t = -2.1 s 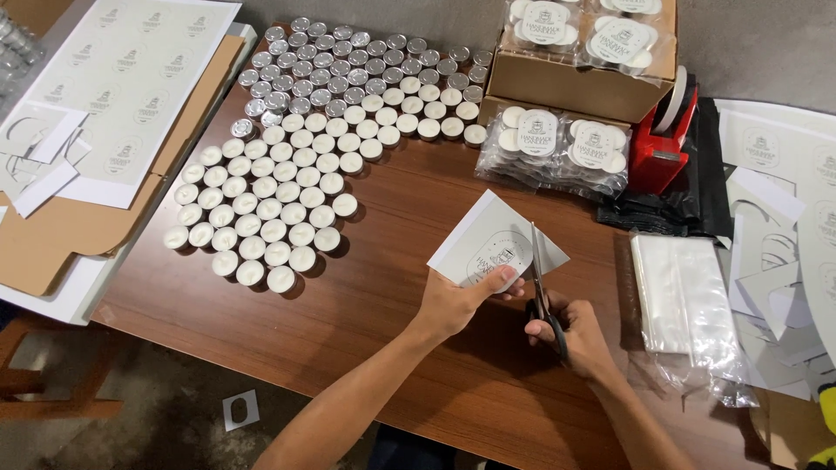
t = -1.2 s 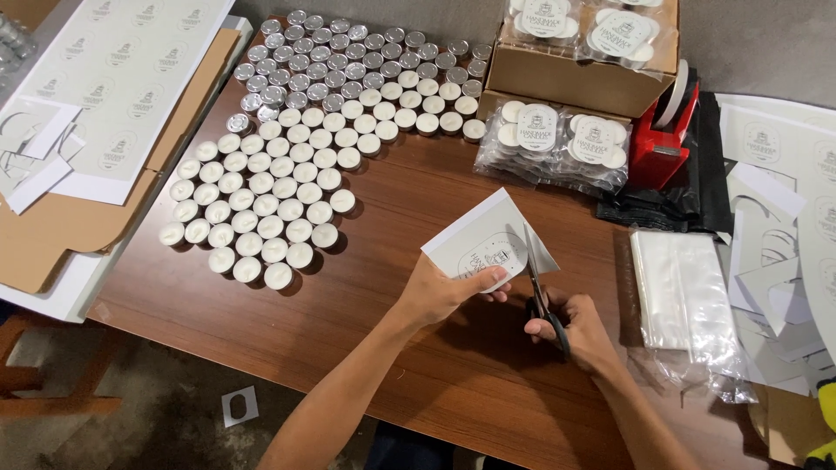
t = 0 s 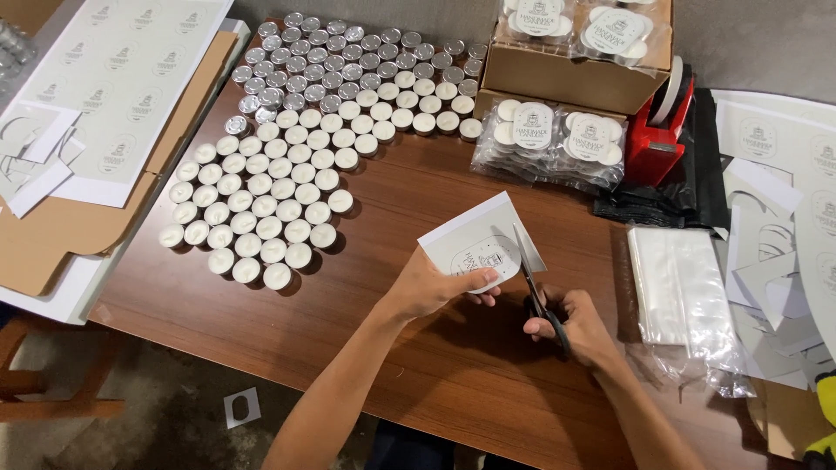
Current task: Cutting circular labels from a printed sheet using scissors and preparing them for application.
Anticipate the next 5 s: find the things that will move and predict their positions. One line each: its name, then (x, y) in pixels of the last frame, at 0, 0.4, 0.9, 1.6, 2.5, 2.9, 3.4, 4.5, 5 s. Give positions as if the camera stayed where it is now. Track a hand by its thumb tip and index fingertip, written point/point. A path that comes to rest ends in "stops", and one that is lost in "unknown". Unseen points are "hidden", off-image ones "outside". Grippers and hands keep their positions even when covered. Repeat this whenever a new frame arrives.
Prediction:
black-handled scissors: (533, 287) (532, 290) (530, 291) (529, 287) (526, 284) (527, 286) (526, 286) (522, 301) (525, 285)
oval printed label: (482, 262) (478, 263) (476, 266) (477, 254) (471, 259) (472, 261) (469, 263) (462, 273) (473, 248)
square piece of label paper: (486, 219) (482, 220) (480, 225) (486, 216) (488, 223) (491, 227) (490, 228) (494, 243) (505, 223)
left hand: (499, 275)/(500, 267) (493, 280)/(494, 267) (490, 284)/(492, 268) (506, 253)/(501, 244) (499, 270)/(498, 261) (500, 274)/(497, 266) (496, 274)/(495, 267) (478, 279)/(475, 275) (500, 254)/(489, 264)

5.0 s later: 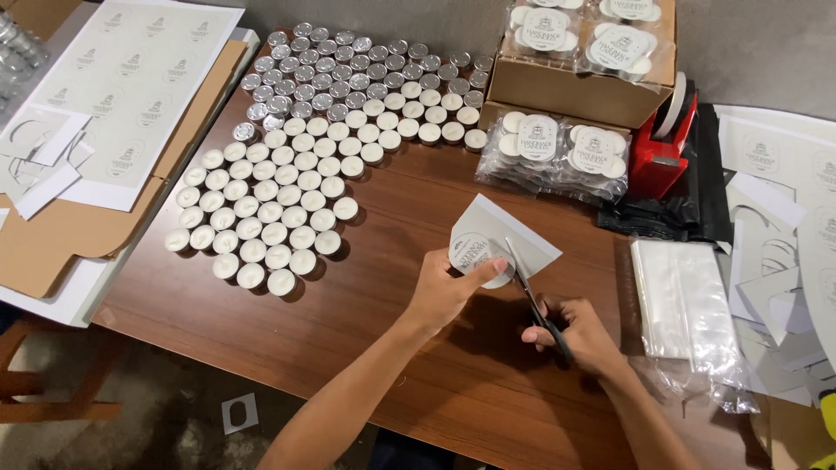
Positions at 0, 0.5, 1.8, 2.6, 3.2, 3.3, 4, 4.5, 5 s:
oval printed label: (479, 258) (479, 263) (474, 270) (477, 272) (483, 275) (483, 277) (486, 272) (490, 278) (492, 280)
square piece of label paper: (512, 235) (513, 237) (508, 243) (510, 245) (517, 248) (516, 250) (521, 246) stops
left hand: (506, 265)/(495, 275) (512, 270)/(507, 275) (499, 279)/(498, 286) (501, 281)/(498, 289) (510, 284)/(505, 291) (506, 285)/(505, 292) (499, 263)/(493, 278) (504, 260)/(487, 292) (508, 257)/(485, 289)

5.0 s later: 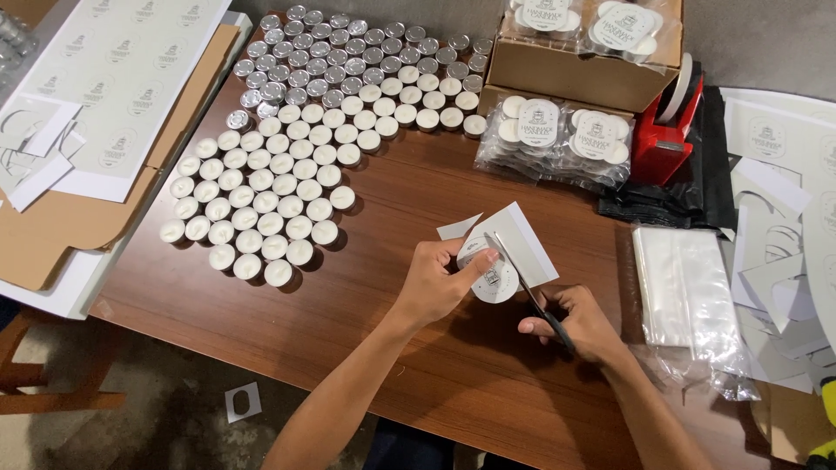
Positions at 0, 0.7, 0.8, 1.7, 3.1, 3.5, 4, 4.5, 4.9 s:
oval printed label: (490, 269) (493, 274) (495, 277) (477, 271) (484, 281) (470, 267) (474, 279) (483, 291) (483, 292)
square piece of label paper: (522, 240) (526, 244) (528, 248) (513, 243) (519, 251) (503, 235) (510, 252) (520, 265) (522, 265)
left hand: (506, 246)/(483, 279) (506, 255)/(488, 286) (508, 259)/(492, 288) (493, 251)/(496, 267) (508, 275)/(510, 283) (488, 248)/(492, 257) (489, 264)/(503, 234) (504, 278)/(497, 295) (505, 291)/(509, 295)
right hand: (518, 330)/(542, 333) (517, 330)/(542, 333) (518, 328)/(543, 333) (515, 336)/(535, 336) (508, 333)/(537, 325) (539, 348)/(547, 337) (535, 341)/(553, 364) (522, 338)/(550, 340) (522, 343)/(542, 342)

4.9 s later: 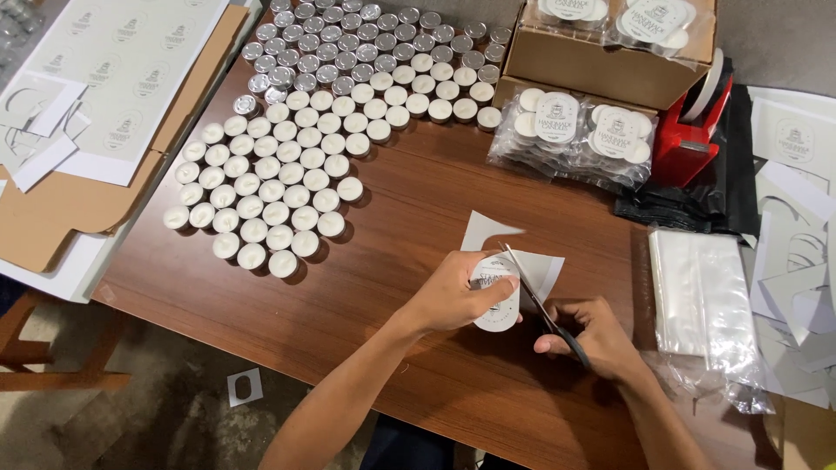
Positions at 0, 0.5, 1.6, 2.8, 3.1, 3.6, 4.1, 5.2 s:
black-handled scissors: (537, 302) (538, 302) (548, 302) (544, 301) (541, 301) (540, 302) (539, 303) (567, 276)
oval printed label: (494, 294) (494, 294) (502, 281) (493, 280) (492, 282) (489, 283) (487, 282) (478, 272)
square piece of label paper: (536, 268) (536, 271) (533, 251) (512, 241) (504, 235) (499, 233) (495, 234) (497, 303)
left hand: (517, 293)/(521, 298) (518, 297)/(522, 300) (528, 270)/(525, 279) (521, 276)/(513, 286) (518, 278)/(508, 288) (516, 285)/(506, 293) (512, 287)/(498, 298) (492, 273)/(490, 279)
right hand: (531, 346)/(551, 345) (530, 347)/(552, 342) (531, 332)/(560, 340) (533, 338)/(568, 327) (530, 338)/(570, 332) (532, 340)/(569, 334) (530, 341)/(572, 336) (544, 310)/(579, 314)

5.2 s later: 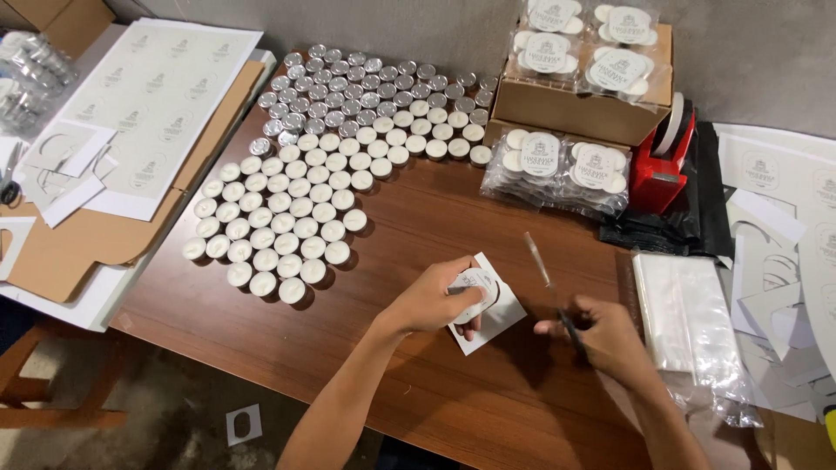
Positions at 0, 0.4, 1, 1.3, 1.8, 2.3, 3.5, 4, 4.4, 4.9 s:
black-handled scissors: (554, 295) (576, 297) (571, 311) (585, 316) stops
oval printed label: (472, 292) (468, 276) (447, 258) (444, 253) (463, 268) (471, 259) stops
square piece of label paper: (496, 315) (496, 315) (496, 315) (477, 320) (598, 308) (820, 271) (799, 266) stops
yellow cloth: (831, 426) (831, 426) (831, 426) (831, 426) (831, 426) (831, 426) hidden hidden hidden (623, 383)
white tealight candle: (354, 219) (354, 219) (354, 219) (354, 219) (354, 219) (354, 219) (354, 219) (354, 219) (361, 217) (400, 233)
left hand: (484, 293)/(483, 299) (470, 275)/(468, 276) (446, 261)/(442, 245) (438, 250)/(449, 228) (461, 263)/(457, 245) (473, 261)/(466, 233) (454, 244)/(460, 230) (445, 238)/(447, 228) (374, 226)/(351, 224) (405, 242)/(392, 227)
right hand: (537, 330)/(569, 334) (571, 323)/(601, 328) (583, 341)/(597, 331) (495, 319)/(518, 290) (628, 300)/(632, 274) outside unknown

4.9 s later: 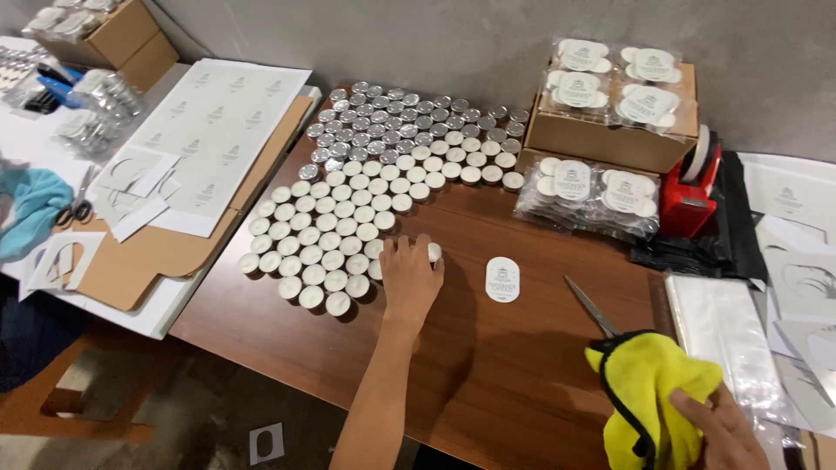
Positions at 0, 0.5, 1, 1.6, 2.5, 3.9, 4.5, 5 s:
yellow cloth: (653, 398) (620, 356) (597, 349) (600, 355) (596, 351) (594, 355) (597, 356) (612, 366)
white tealight candle: (432, 252) (563, 302) (568, 311) (558, 313) (565, 328) (574, 330) (575, 332) (549, 293)
left hand: (437, 260)/(426, 246) (568, 320)/(563, 286) (573, 329)/(570, 297) (558, 332)/(563, 297) (562, 346)/(564, 307) (568, 346)/(562, 305) (569, 350)/(559, 304) (548, 312)/(524, 271)
right hand: (671, 393)/(668, 360) (599, 330)/(592, 309) (583, 334)/(566, 315) (569, 341)/(567, 302) (586, 351)/(568, 314) (576, 349)/(571, 300) (576, 357)/(579, 293) (615, 377)/(589, 326)

